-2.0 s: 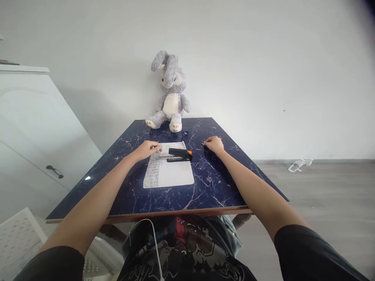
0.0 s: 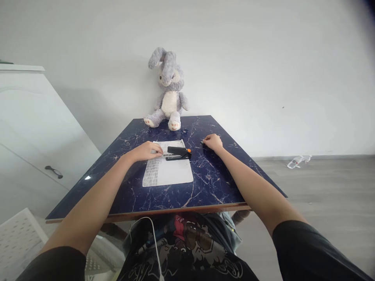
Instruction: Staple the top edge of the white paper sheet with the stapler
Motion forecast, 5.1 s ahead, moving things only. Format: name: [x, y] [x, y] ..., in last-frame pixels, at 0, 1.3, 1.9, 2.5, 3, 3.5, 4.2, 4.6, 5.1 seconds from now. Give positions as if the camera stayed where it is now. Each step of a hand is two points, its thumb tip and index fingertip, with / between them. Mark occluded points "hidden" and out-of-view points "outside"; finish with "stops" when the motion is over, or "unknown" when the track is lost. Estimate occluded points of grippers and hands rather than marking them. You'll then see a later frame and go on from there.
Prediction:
right hand: [205, 143]/[204, 142] [204, 142]/[203, 142] [204, 142]/[203, 142] [204, 143]/[203, 142] [204, 142]/[203, 142] [201, 138]/[201, 139] [190, 158]/[186, 153] stops

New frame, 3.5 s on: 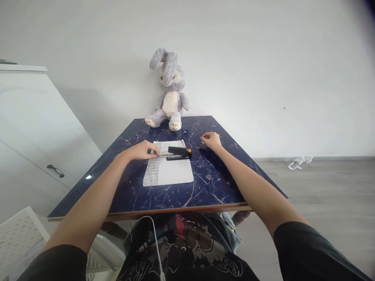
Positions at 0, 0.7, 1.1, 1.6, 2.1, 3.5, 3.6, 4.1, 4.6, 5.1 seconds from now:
black and orange stapler: [179, 153] [179, 153] [180, 153] [180, 152] [180, 152] [196, 144] [195, 144] [196, 148] [197, 148] [193, 147]
white printed paper sheet: [169, 165] [169, 165] [169, 165] [169, 165] [169, 165] [170, 175] stops
left hand: [157, 157]/[160, 157] [164, 155]/[162, 154] [164, 155]/[161, 157] [167, 155]/[159, 157] [169, 154]/[162, 157] [172, 154]/[175, 148] [172, 155]/[175, 149] [182, 165]/[188, 156] [185, 164]/[193, 157] [190, 168]/[194, 158]
right hand: [201, 138]/[201, 139] [191, 158]/[187, 153] [191, 160]/[187, 154] [191, 160]/[187, 155] [191, 160]/[187, 156] [198, 147]/[194, 143] [197, 148]/[194, 144] [197, 151]/[194, 147] [200, 152]/[197, 148] [192, 152]/[189, 148]

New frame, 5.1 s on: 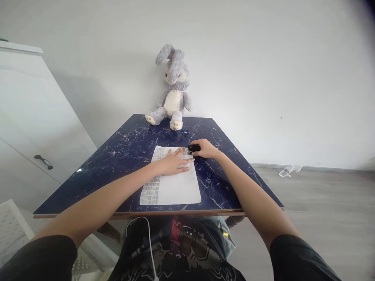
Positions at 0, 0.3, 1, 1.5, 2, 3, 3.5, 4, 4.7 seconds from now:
black and orange stapler: [194, 148] [189, 147] [187, 146] [187, 148] [184, 151] [201, 139] hidden hidden [178, 152]
white printed paper sheet: [172, 177] [170, 176] [159, 181] stops
left hand: [191, 170]/[194, 160] [191, 169]/[192, 157] [192, 173]/[193, 161] [191, 172]/[193, 161] [192, 173]/[193, 161] [187, 166]/[187, 155] [185, 164]/[188, 155] [183, 161]/[186, 153] [165, 144]/[170, 144]
right hand: [193, 154]/[190, 149] [187, 151]/[185, 147] [187, 139]/[188, 146] [186, 141]/[187, 148] [183, 145]/[186, 149] [198, 133]/[203, 140] unknown

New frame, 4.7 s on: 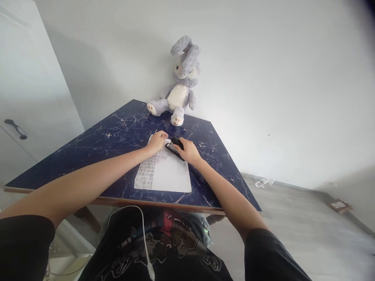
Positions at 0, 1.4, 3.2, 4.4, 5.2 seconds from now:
black and orange stapler: [176, 147] [205, 157] [149, 141] [148, 142] [153, 134]
white printed paper sheet: [164, 165] [194, 173] [132, 159] stops
left hand: [164, 137]/[168, 138] [172, 147]/[172, 144] [141, 136]/[137, 129] [135, 114]/[140, 120] unknown
right hand: [175, 145]/[178, 147] [205, 153]/[206, 156] [151, 130]/[150, 134] [160, 144]/[154, 137] [165, 139]/[156, 132]

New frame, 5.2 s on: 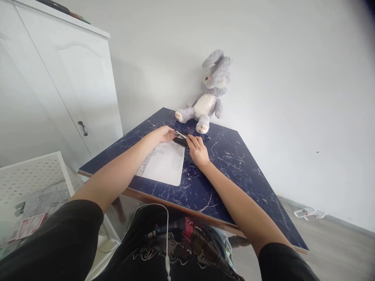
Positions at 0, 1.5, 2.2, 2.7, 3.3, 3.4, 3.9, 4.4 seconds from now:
black and orange stapler: [182, 140] [176, 157] stops
right hand: [192, 145]/[184, 137] [177, 162]/[180, 158] stops

